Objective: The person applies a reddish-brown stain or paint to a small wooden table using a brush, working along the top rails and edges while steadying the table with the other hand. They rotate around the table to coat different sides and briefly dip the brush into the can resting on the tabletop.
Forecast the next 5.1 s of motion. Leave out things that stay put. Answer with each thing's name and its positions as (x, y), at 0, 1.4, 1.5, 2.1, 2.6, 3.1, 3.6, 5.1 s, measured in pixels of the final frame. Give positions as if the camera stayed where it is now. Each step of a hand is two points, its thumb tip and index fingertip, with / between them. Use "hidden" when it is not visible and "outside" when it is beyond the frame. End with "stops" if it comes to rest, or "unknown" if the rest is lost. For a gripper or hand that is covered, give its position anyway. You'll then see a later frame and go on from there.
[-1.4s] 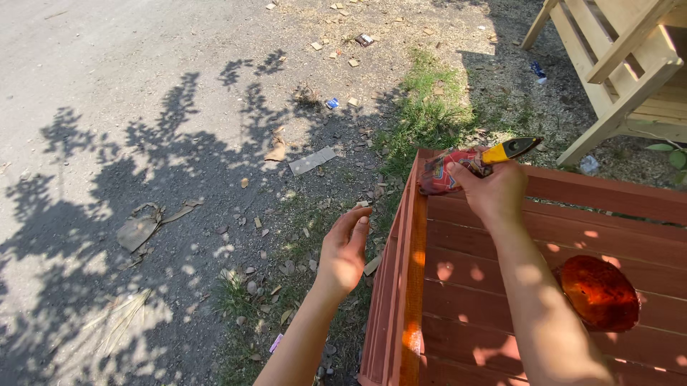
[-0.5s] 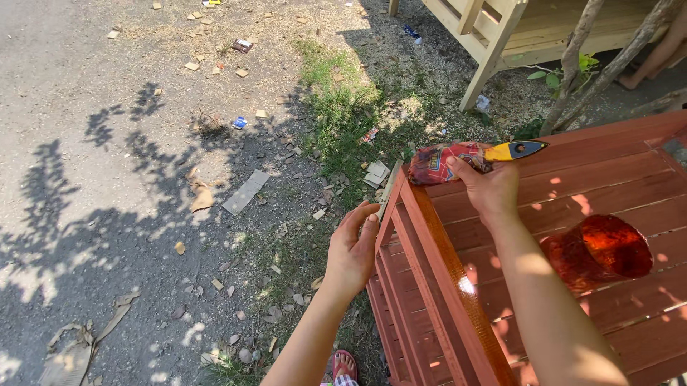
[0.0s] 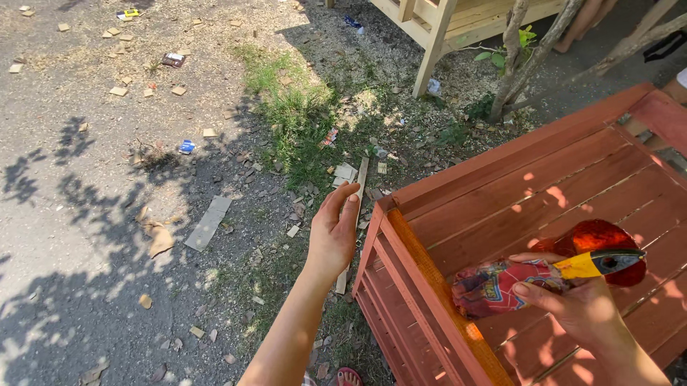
paintbrush with yellow and black handle and red wrapping: (543, 278) (503, 354) (518, 377) outside outside outside outside outside
left hand: (353, 196)/(356, 186) (382, 182)/(395, 180) (388, 186)/(401, 184) (440, 245)/(454, 221) (479, 317)/(498, 288) (466, 285)/(483, 258) (413, 196)/(433, 181) (471, 279)/(490, 263)
right hand: (508, 279)/(508, 248) (467, 310)/(511, 308) (478, 320)/(508, 323) (508, 370)/outside outside outside (528, 384)/outside outside

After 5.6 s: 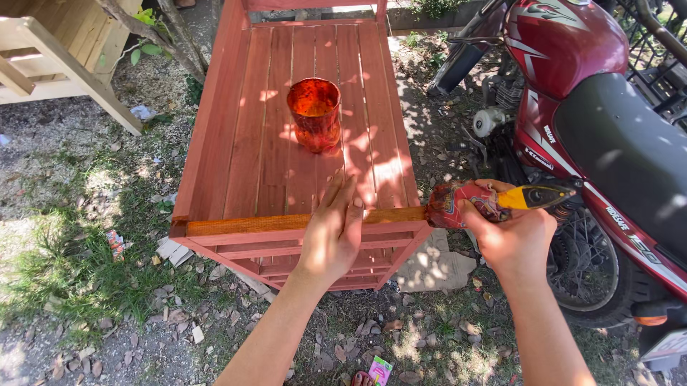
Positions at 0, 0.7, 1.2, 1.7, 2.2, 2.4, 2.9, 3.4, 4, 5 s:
paintbrush with yellow and black handle and red wrapping: (495, 200) (521, 217) (463, 271) (421, 279) (413, 279) (459, 271) (462, 268) (465, 264) (426, 273) (433, 281)
left hand: (356, 202)/(352, 173) (350, 212)/(350, 190) (334, 231)/(337, 200) (310, 228)/(316, 197) (327, 224)/(329, 194) (322, 225)/(323, 196) (303, 226)/(305, 197) (303, 231)/(306, 200) (323, 236)/(320, 206) (320, 235)/(320, 204)
right hand: (464, 205)/(479, 187) (486, 218)/(507, 202) (437, 254)/(460, 241) (399, 264)/(423, 249) (428, 272)/(428, 256) (457, 271)/(456, 265) (431, 251)/(443, 254) (433, 255)/(447, 244) (419, 261)/(427, 247) (427, 265)/(443, 266)

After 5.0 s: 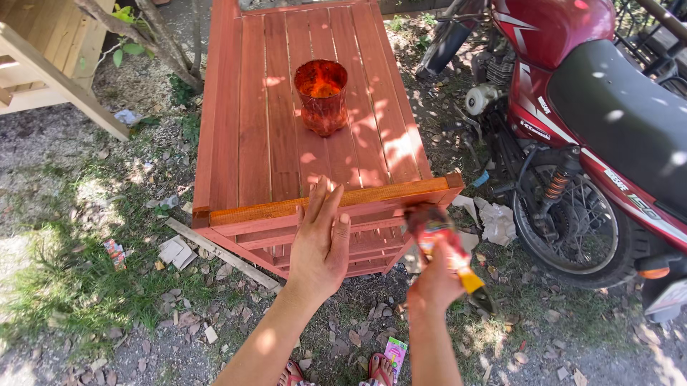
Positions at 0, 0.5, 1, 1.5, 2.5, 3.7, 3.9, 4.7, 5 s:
paintbrush with yellow and black handle and red wrapping: (450, 254) (455, 258) (465, 251) (493, 243) (494, 247) (463, 251) (459, 252) (473, 246) (477, 240)
left hand: (342, 215)/(338, 185) (334, 211)/(334, 180) (356, 211)/(354, 179) (366, 209)/(363, 179) (389, 227)/(377, 183) (372, 237)/(352, 191) (368, 236)/(341, 190) (363, 234)/(334, 186) (361, 236)/(331, 192)
right hand: (443, 239)/(457, 239) (443, 242)/(462, 240) (457, 234)/(473, 225) (470, 232)/(486, 224) (472, 233)/(491, 221) (445, 246)/(442, 226) (448, 248)/(443, 229) (461, 240)/(453, 222) (468, 241)/(456, 221)

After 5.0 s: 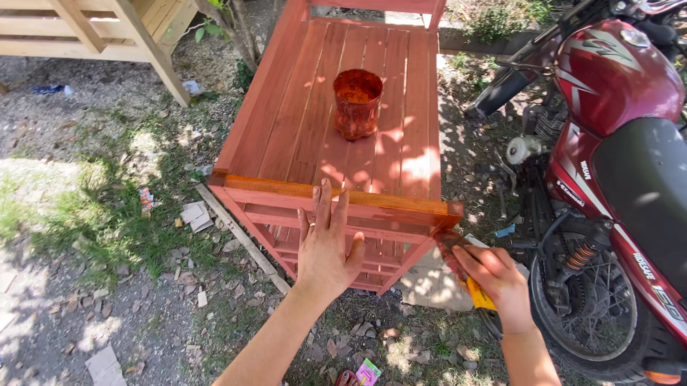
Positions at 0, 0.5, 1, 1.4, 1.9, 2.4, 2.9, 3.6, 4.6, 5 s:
paintbrush with yellow and black handle and red wrapping: (469, 278) (436, 226) (353, 179) (307, 172) (141, 162) outside outside (79, 210) (266, 153) (326, 208)
left hand: (355, 239)/(339, 191) (315, 238)/(294, 192) (247, 221)/(231, 191) (227, 221)/(209, 194) (91, 233)/(69, 214) outside outside (2, 242)/outside (187, 200)/(180, 180) (209, 184)/(203, 162)
right hand: (461, 277)/(452, 253) (402, 215)/(421, 197) (332, 177)/(339, 176) (283, 176)/(291, 170) (125, 190)/(155, 177) outside outside (59, 235)/(87, 219) (255, 164)/(259, 152) (297, 197)/(315, 177)

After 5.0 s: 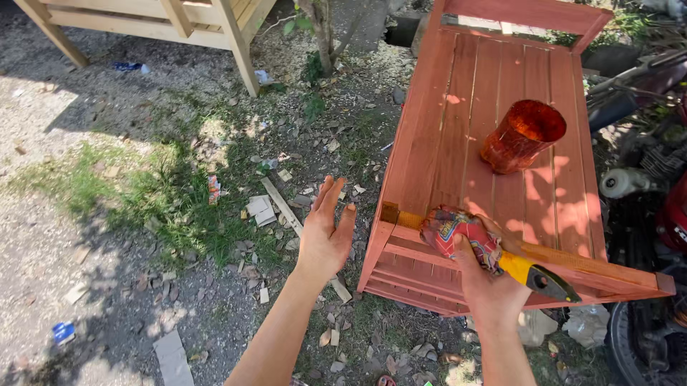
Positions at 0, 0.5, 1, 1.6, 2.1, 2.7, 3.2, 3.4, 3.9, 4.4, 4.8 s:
paintbrush with yellow and black handle and red wrapping: (492, 255) (395, 312) (391, 317) (399, 330) (374, 311) (361, 308) (400, 322) (407, 346) (425, 327) (410, 298) (365, 293)
left hand: (349, 206)/(341, 180) (347, 226)/(359, 199) (342, 226)/(354, 202) (353, 207)/(370, 185) (359, 209)/(382, 190) (363, 199)/(387, 183) (370, 197)/(396, 182) (371, 187)/(396, 175) (375, 197)/(408, 181) (388, 192)/(417, 171) (394, 188)/(423, 169)
right hand: (455, 237)/(476, 217) (397, 280)/(422, 282) (389, 285)/(409, 295) (392, 291)/(404, 301) (387, 289)/(400, 303) (380, 289)/(392, 299) (398, 283)/(415, 298) (402, 302)/(422, 318) (413, 288)/(436, 291) (426, 271)/(449, 282) (387, 265)/(411, 273)

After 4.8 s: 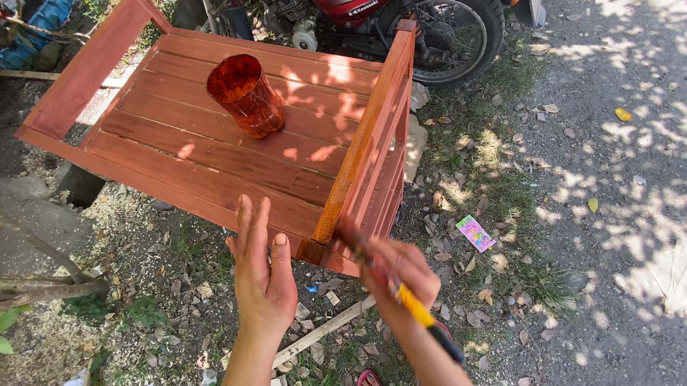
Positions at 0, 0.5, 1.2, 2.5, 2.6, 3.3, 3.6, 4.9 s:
paintbrush with yellow and black handle and red wrapping: (393, 285) (368, 282) (369, 305) (400, 198) (389, 234) (437, 76) (392, 231) (382, 204)
left hand: (280, 235)/(263, 199) (288, 241)/(275, 204) (285, 242)/(276, 205) (335, 178)/(310, 135) (324, 186)/(303, 143) (320, 198)/(289, 169) (332, 192)/(301, 169) (313, 239)/(283, 214)
right hand: (364, 255)/(375, 232) (355, 242)/(365, 227) (351, 269)/(363, 247) (381, 175)/(386, 159) (371, 214)/(376, 188) (421, 78)/(418, 70) (378, 209)/(373, 190) (369, 191)/(370, 164)

